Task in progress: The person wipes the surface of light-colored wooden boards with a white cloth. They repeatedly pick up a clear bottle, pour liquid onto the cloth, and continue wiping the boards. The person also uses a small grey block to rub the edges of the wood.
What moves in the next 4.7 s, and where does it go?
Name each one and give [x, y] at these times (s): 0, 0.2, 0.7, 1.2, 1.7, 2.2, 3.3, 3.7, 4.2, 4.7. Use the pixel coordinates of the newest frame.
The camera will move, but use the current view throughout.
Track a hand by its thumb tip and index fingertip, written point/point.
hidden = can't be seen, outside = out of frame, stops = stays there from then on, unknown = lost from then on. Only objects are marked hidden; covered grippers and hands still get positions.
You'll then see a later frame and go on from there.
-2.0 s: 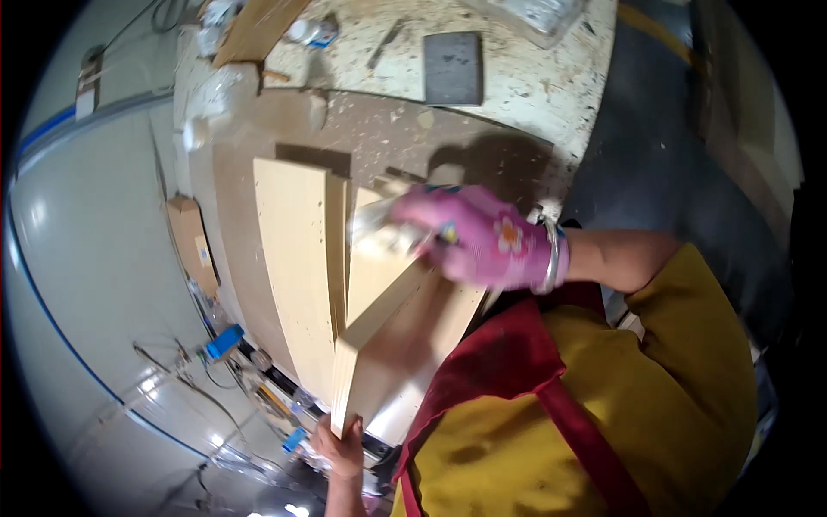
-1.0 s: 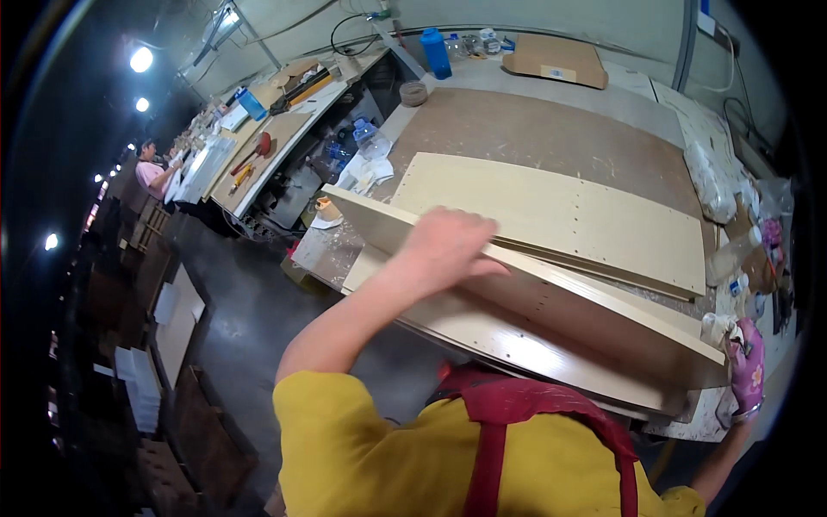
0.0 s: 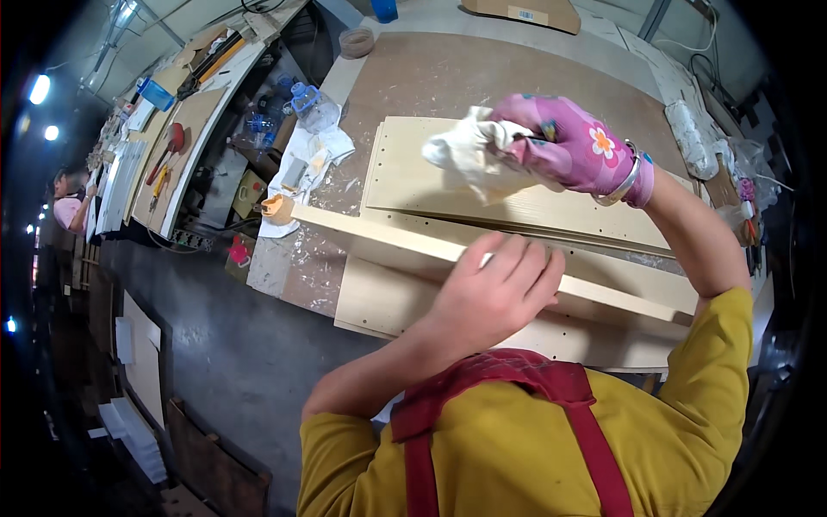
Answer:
white cloth: [476, 153] [473, 147] [471, 259] [450, 270] [502, 274] [657, 252] [648, 254] stops
light wooden board: [498, 269] [501, 278] [505, 261] [510, 258] [505, 265] [504, 287] [521, 291] stops
left hand: [540, 295]/[534, 249] [413, 258]/[382, 212] [366, 242]/[340, 213] [367, 246]/[339, 216] [367, 239]/[343, 213] [365, 254]/[349, 224] [419, 258]/[433, 242] [407, 254]/[420, 237] [405, 254]/[417, 238] [386, 247]/[397, 233]
right hand: [505, 152]/[491, 133] [503, 146]/[482, 124] [523, 292]/[487, 260] [503, 303]/[464, 272] [543, 314]/[524, 286] [684, 272]/[673, 255] [673, 268]/[664, 251] stops

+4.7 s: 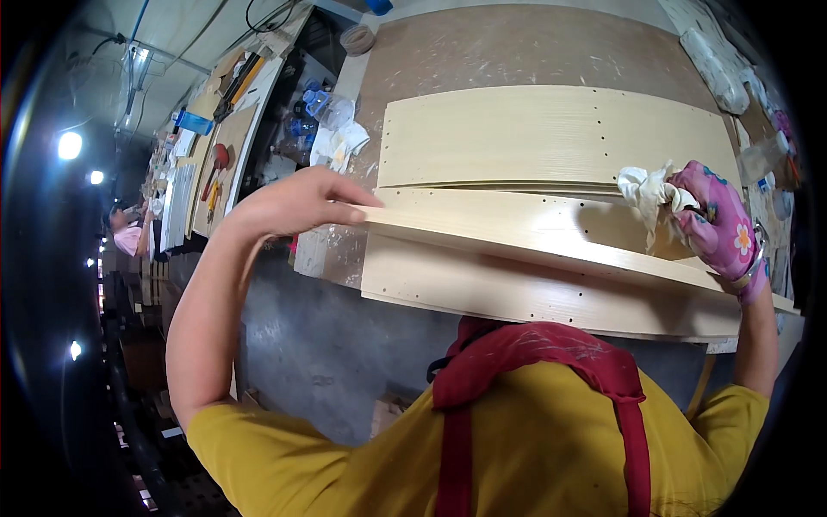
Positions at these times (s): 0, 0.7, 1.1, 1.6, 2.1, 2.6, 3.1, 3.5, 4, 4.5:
white cloth: [651, 196] [652, 193] [654, 190] [458, 233] [504, 239] hidden hidden [763, 110] hidden [781, 190]
light wooden board: [558, 252] [561, 251] [559, 250] [533, 240] [523, 232] [561, 253] [667, 289] stops
clear bottle with white cap: [762, 158] [762, 158] [762, 158] [762, 158] [762, 158] [762, 158] [762, 158] [762, 158] [762, 158] [724, 148]
left hand: [361, 220]/[378, 207] [393, 227]/[407, 211] [388, 226]/[392, 183] [341, 225]/[332, 210] [340, 222]/[328, 209] [375, 243]/[371, 207] [553, 197]/[557, 163] [715, 176]/[703, 165] [718, 166]/[724, 126] [724, 152]/[744, 124]
right hand: [675, 212]/[677, 189] [677, 213]/[679, 188] [678, 207]/[680, 184] [513, 266]/[475, 238] [557, 273]/[527, 241] unknown

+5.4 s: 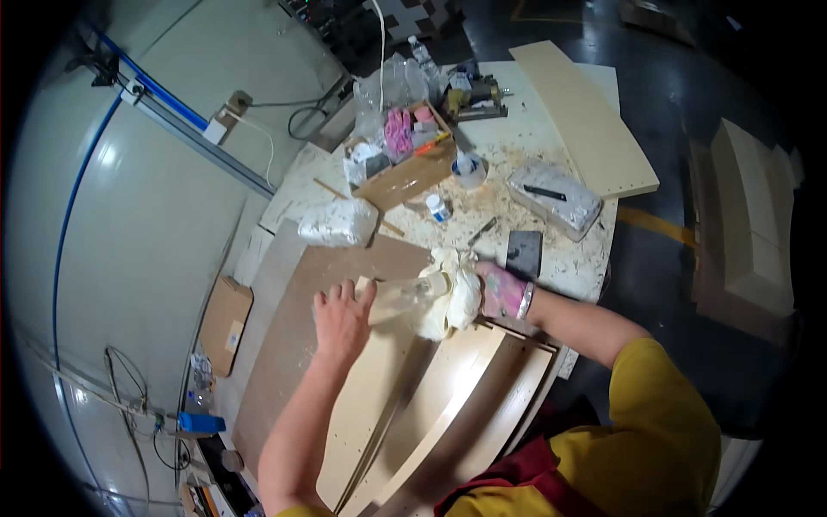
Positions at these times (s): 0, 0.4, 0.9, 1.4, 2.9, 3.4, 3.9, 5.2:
white cloth: [452, 292] [460, 235] [479, 256] [471, 197] outside outside outside outside
light wooden board: [463, 416] [463, 416] [463, 416] [397, 500] outside [379, 499] [408, 441] [383, 501]
clear bottle with white cap: [398, 299] [408, 239] [399, 266] [397, 284] stops
left hand: [362, 317]/[369, 283] [425, 270]/[399, 243] [422, 278]/[384, 255] outside outside outside outside outside
right hand: [465, 261]/[446, 267] [479, 208]/[456, 210] [522, 229]/[491, 231] [516, 152]/[501, 147] outside outside outside outside

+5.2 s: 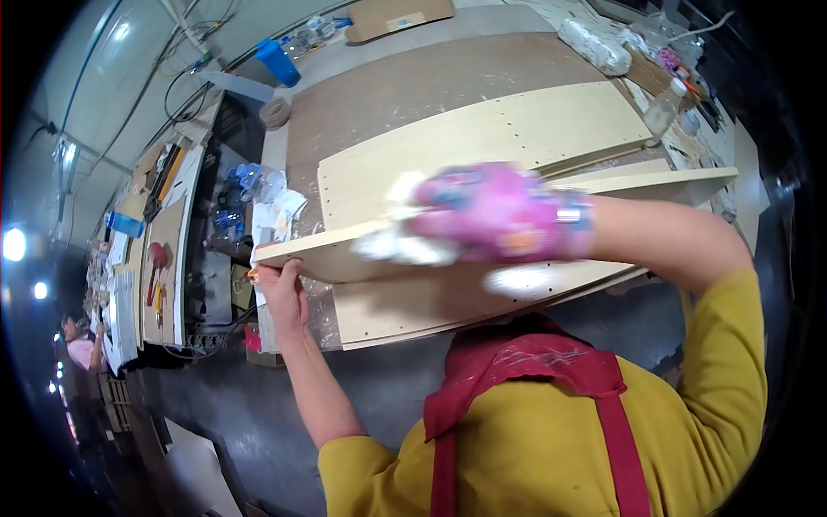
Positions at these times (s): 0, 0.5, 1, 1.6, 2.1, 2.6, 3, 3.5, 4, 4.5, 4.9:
white cloth: [403, 230] [359, 168] [356, 262] [320, 128] [388, 290] [480, 35] [619, 163] [622, 216] [732, 184] [672, 99] [608, 111]
light wooden board: [498, 233] [466, 226] [368, 237] [387, 248] [374, 259] [379, 245] [458, 240] [553, 243] [598, 239] [604, 245] [618, 181]
left hand: [294, 258]/[277, 242] [389, 240]/[346, 209] [422, 221]/[397, 221] [424, 229]/[408, 206] [407, 232]/[394, 238] [414, 217]/[396, 220] [422, 239]/[384, 224] [477, 268]/[428, 248] [469, 251]/[410, 230] [455, 241]/[404, 237] [440, 191]/[400, 197]
right hand: [457, 244]/[414, 230] [335, 175]/[337, 181] [320, 248]/[302, 253] [262, 142]/[260, 159] [297, 263]/[312, 270] outside/[438, 7] [638, 218]/[618, 197] [657, 231]/[658, 216] [747, 212]/[745, 192] [700, 99]/[691, 78] [720, 153]/[707, 150]

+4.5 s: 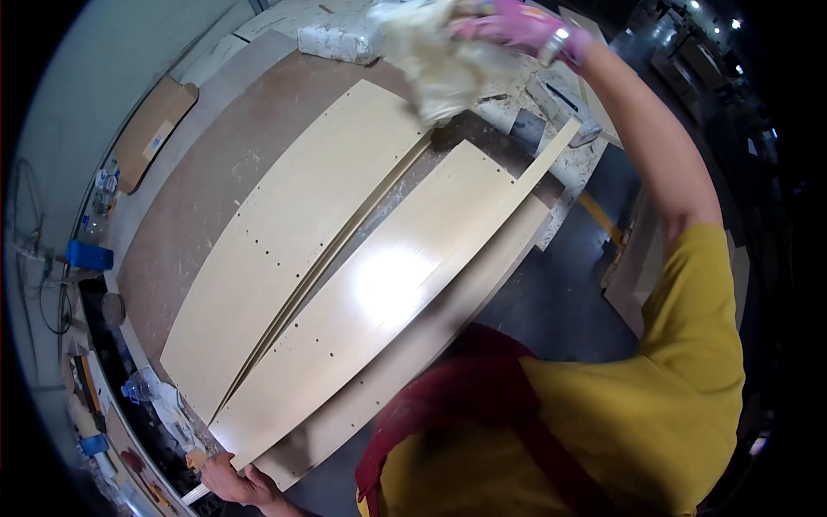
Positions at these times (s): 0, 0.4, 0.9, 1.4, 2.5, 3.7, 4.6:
white cloth: [433, 54] [359, 129] stops
light wooden board: [413, 317] [359, 293] [350, 344] [350, 351] [395, 348] hidden hidden
stack of light wooden boards: [385, 308] [385, 308] [385, 308] [384, 342] [401, 352] [364, 355] [369, 331]
left hand: [249, 464]/[230, 456] [220, 414]/[208, 420] [235, 398]/[217, 395] [224, 443]/[239, 442] [221, 440]/[226, 447] [227, 516]/[216, 486] [210, 493]/[210, 477]
right hand: [458, 42]/[435, 18] [529, 86]/[509, 90] [485, 159]/[485, 134] [479, 143]/[480, 146] [545, 186]/[534, 206] [520, 113]/[510, 112] [536, 122]/[528, 106]

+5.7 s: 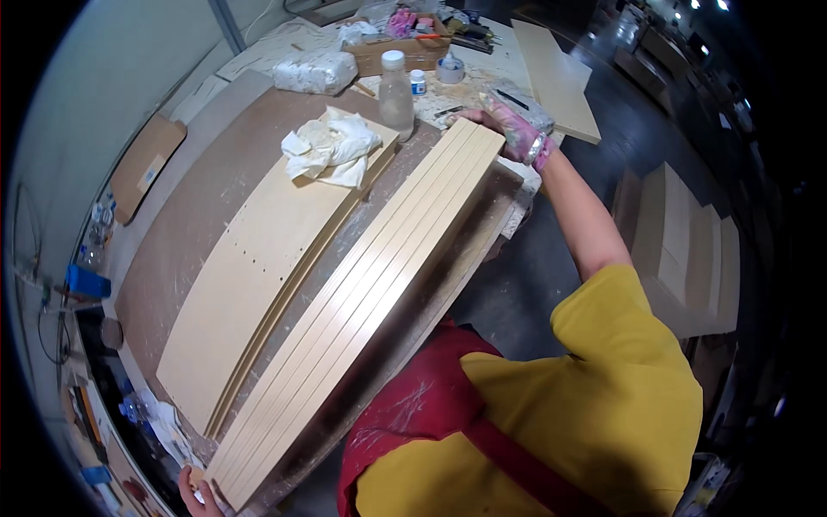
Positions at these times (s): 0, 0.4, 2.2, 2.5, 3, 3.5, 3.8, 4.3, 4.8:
white cloth: [331, 147] [331, 147] [345, 77] [432, 15] [353, 72] [486, 82] [463, 112] [448, 122] [450, 135]
stack of light wooden boards: [362, 300] [372, 266] stops
clear bottle with white cap: [395, 98] [395, 98] [395, 98] [395, 98] [417, 89] [441, 80] [415, 86] [391, 72] [395, 71]
left hand: [200, 481]/[185, 469] [231, 236]/[228, 216] [314, 38]/[330, 38] [341, 40]/[331, 37] [406, 123]/[393, 104] [422, 95]/[428, 64] [409, 100]/[414, 70] [396, 66]/[407, 61] [403, 64]/[412, 61]
right hand: [483, 95]/[458, 110] [475, 83]/[453, 98] [389, 78]/[367, 59] [436, 17]/[429, 6] [379, 76]/[388, 49] [507, 65]/[489, 59] [485, 88]/[471, 83] [477, 94]/[459, 92] [473, 110]/[454, 109]

